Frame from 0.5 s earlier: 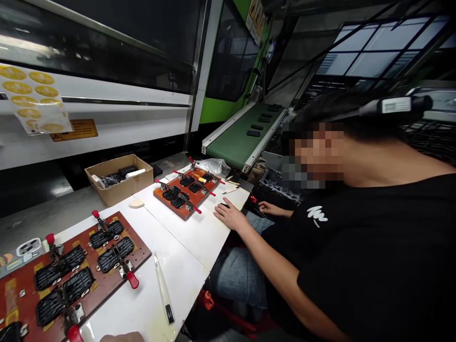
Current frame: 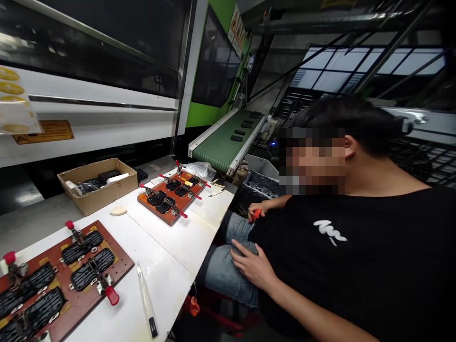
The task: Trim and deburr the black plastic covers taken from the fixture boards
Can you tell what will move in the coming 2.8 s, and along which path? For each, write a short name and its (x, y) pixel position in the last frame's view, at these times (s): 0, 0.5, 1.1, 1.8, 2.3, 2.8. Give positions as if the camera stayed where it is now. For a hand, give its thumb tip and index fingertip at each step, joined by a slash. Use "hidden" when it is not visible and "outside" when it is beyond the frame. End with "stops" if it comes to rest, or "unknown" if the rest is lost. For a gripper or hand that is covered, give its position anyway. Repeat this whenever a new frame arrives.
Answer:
right hand: (251, 250)/(234, 241) outside outside outside outside outside

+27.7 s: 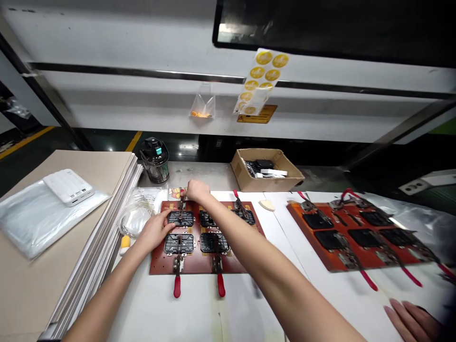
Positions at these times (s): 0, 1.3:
black plastic cover: (180, 219) (192, 226)
red-handled toggle clamp: (182, 199) (193, 210)
left hand: (173, 222)/(172, 211) (247, 252)/(248, 239)
right hand: (181, 188)/(190, 189) (284, 286)/(288, 326)

